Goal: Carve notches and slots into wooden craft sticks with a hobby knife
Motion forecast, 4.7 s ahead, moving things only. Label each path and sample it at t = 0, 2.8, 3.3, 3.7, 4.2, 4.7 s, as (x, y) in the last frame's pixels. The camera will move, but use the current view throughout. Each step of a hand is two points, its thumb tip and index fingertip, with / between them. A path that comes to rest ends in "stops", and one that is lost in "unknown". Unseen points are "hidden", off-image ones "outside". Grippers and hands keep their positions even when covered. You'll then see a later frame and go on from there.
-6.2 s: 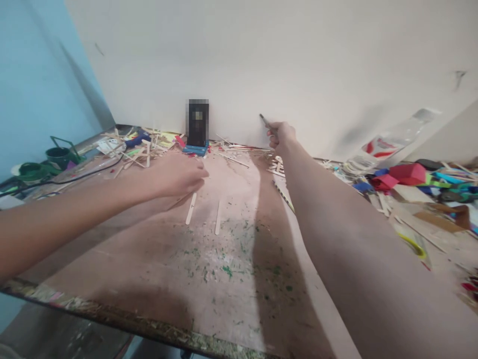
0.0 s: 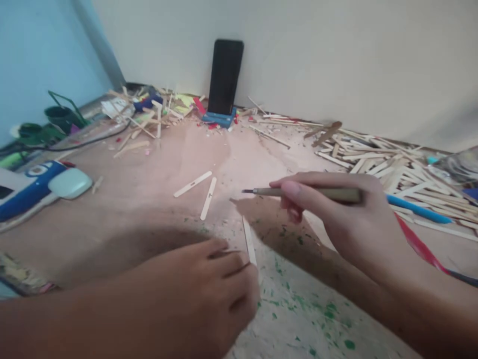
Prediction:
hobby knife: (306, 193) hidden hidden hidden (296, 204) (296, 205)
wooden craft stick: (249, 242) (259, 206) stops
left hand: (243, 297)/(244, 295) (266, 228)/(264, 185) (270, 228)/(264, 186) (270, 232)/(264, 187) (267, 234)/(264, 186) (266, 233)/(264, 186)

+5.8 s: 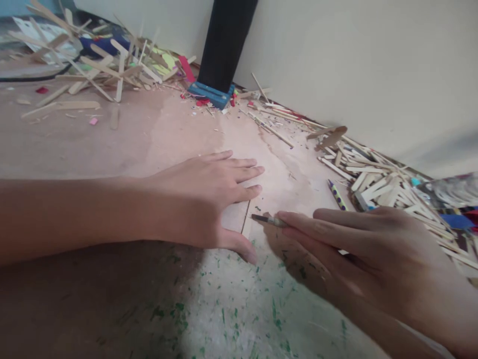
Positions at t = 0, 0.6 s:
right hand: (300, 233)/(278, 222) (287, 233)/(273, 228)

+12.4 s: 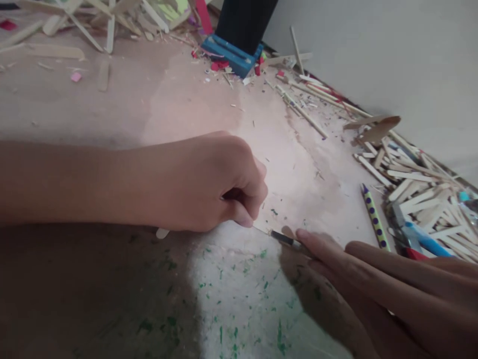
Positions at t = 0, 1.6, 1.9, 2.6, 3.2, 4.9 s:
hobby knife: hidden (301, 241) (315, 244) (310, 245) (307, 246) hidden

